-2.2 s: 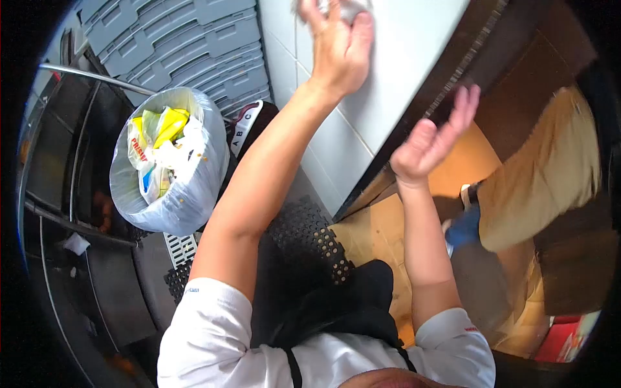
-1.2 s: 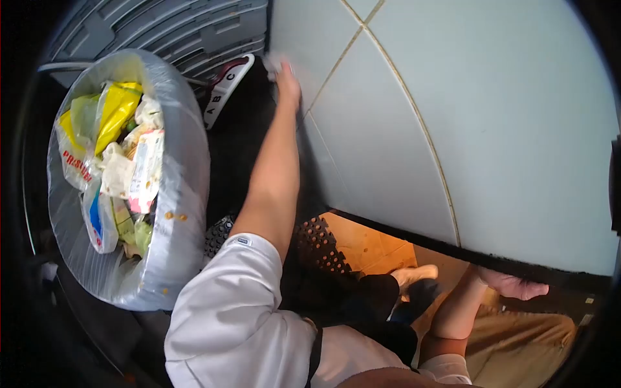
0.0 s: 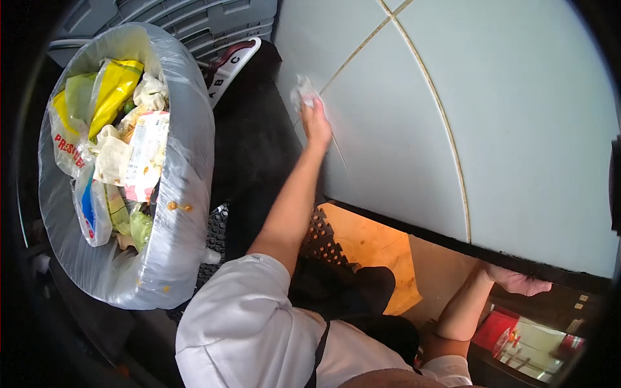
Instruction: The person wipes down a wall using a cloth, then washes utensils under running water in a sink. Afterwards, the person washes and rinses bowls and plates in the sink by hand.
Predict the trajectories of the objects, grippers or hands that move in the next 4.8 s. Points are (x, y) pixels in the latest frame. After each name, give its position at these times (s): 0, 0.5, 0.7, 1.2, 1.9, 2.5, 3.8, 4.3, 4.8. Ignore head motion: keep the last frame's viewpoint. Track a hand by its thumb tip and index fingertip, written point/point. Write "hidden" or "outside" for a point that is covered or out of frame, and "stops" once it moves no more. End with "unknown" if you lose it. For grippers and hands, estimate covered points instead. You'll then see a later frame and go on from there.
white cleaning cloth: (305, 93) (285, 62) (277, 74) (295, 66) (344, 137) (468, 90) hidden hidden hidden
left hand: (318, 99)/(308, 88) (297, 64)/(293, 60) (286, 71)/(292, 75) (317, 76)/(313, 71) (372, 154)/(355, 132) (492, 164)/(484, 92) unknown
right hand: (542, 285)/(559, 261) (539, 293)/(559, 268) (540, 294)/(558, 271) (540, 276)/(553, 266) (537, 276)/(561, 258) (547, 290)/(575, 257) (521, 295)/(542, 257) (514, 318)/(501, 316) (512, 339)/(490, 336)

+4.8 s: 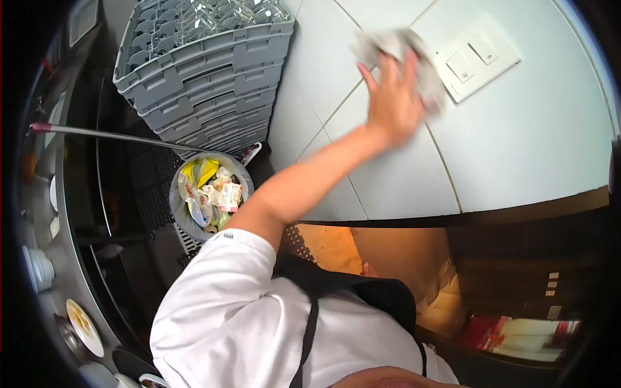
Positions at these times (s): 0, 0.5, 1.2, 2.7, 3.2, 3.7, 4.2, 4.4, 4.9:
white cleaning cloth: (400, 60) (352, 74) (306, 79) (297, 148) (289, 114) (288, 74) (304, 43) (328, 110) (356, 30)
left hand: (418, 108)/(408, 65) (375, 101)/(356, 75) (323, 87)/(307, 77) (310, 142)/(303, 142) (297, 109)/(292, 110) (305, 73)/(296, 69) (322, 51)/(305, 43) (345, 126)/(332, 112) (386, 63)/(367, 41)
right hand: (368, 265)/(363, 268) (463, 231)/(471, 222) (468, 223)/(475, 205) (463, 232)/(463, 212) (467, 241)/(469, 220) (463, 235)/(468, 217) (461, 234)/(466, 219) (459, 226)/(466, 212) (457, 224)/(466, 210)

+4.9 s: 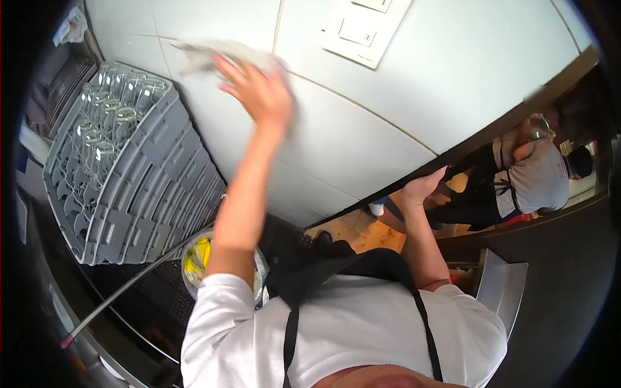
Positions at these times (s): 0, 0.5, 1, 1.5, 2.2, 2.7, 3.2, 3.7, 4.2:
white cleaning cloth: (231, 58) (351, 132) (391, 142) (432, 155) (536, 150) (512, 116) (429, 166) (381, 191) (392, 190)
left hand: (280, 70)/(248, 60) (380, 166)/(377, 147) unknown
right hand: (438, 161)/(438, 142) (422, 160)/(439, 147) (405, 186)/(391, 181) (486, 210)/(479, 179) (534, 234)/(561, 165) (479, 130)/(512, 89) (555, 123)/(561, 108) (364, 202)/(389, 182) (378, 199)/(402, 176)

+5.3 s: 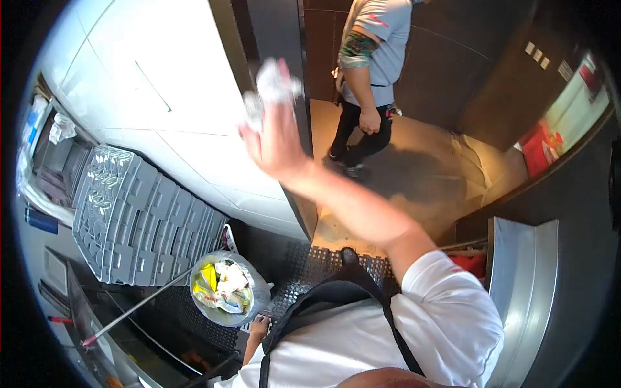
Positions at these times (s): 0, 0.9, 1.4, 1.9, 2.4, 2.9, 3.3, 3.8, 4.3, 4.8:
white cleaning cloth: (270, 92) (166, 86) (262, 185) (237, 159) (202, 119) (165, 107) (167, 68) (249, 196) (251, 208) (244, 194)
left hand: (268, 316)/(262, 315) (278, 333)/(281, 335) (265, 324)/(267, 323) (269, 338)/(272, 339) (262, 330)/(264, 330) (278, 342)/(281, 342) (272, 346)/(276, 348) (264, 324)/(266, 324) (257, 268)/(248, 259) (260, 185)/(244, 189)
right hand: (240, 127)/(264, 76) (181, 82)/(156, 66) (266, 194)/(236, 182) unknown

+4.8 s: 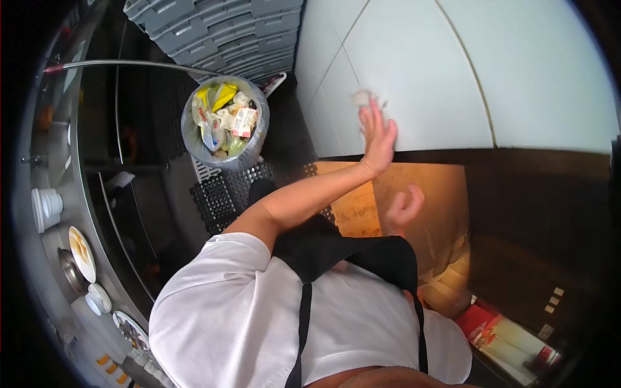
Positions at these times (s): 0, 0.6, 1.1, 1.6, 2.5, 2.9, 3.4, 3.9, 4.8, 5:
white cleaning cloth: (367, 102) (336, 103) (316, 94) (270, 154) (187, 156) (212, 152) (167, 91) (164, 69) (245, 33) (242, 38)
round trash bin with plastic liner: (225, 121) (225, 121) (225, 121) (225, 121) (226, 122) (251, 114) (268, 104) stops
floor mop with long metal handle: (175, 67) (175, 67) (175, 67) (175, 67) (175, 67) (175, 67) (162, 89) (156, 66) (240, 24) (239, 29)
left hand: (390, 119)/(369, 97) (352, 104)/(339, 97) (316, 88)/(318, 95) (267, 146)/(267, 143) (193, 144)/(190, 137) (218, 135)/(213, 130) (165, 85)/(162, 85) (163, 59)/(163, 60) (249, 28)/(224, 18) (247, 28)/(226, 17)
right hand: (403, 193)/(410, 184) (437, 186)/(439, 179) (440, 198)/(438, 192) (381, 177)/(375, 177) (243, 152)/(256, 152) (277, 143)/(285, 137) (281, 129)/(295, 138) (289, 145)/(299, 152) (337, 185)/(342, 187) (336, 182)/(340, 183)

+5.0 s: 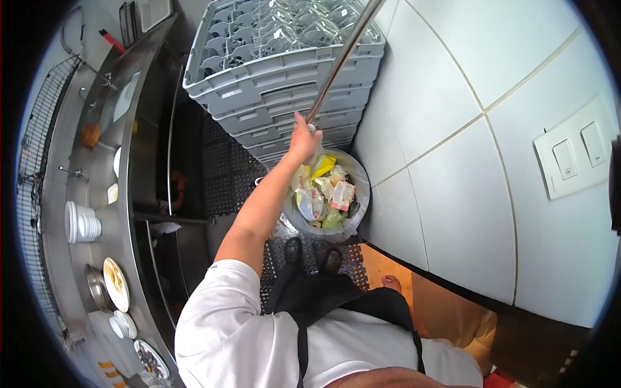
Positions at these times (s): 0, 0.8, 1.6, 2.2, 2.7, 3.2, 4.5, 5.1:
white cleaning cloth: (314, 141) (261, 158) (331, 140) (238, 272) (222, 344) (204, 373) hidden hidden
round trash bin with plastic liner: (327, 193) (325, 194) (315, 195) (301, 194) (301, 194) (301, 194) hidden hidden
floor mop with long metal handle: (309, 122) (255, 136) (325, 120) (351, 83) (351, 83) (351, 83) hidden hidden
left hand: (320, 131)/(298, 113) (263, 133)/(258, 134) (331, 118)/(318, 109) (231, 257)/(227, 255) (221, 344)/(216, 347) (200, 375)/(195, 373) (198, 372)/(214, 378) outside
right hand: (381, 277)/(385, 276) (305, 240)/(312, 231) (313, 245)/(316, 230) (316, 246)/(319, 230) (325, 247)/(326, 234) (251, 273)/(256, 264) (162, 373)/(140, 362) (159, 369)/(145, 366)

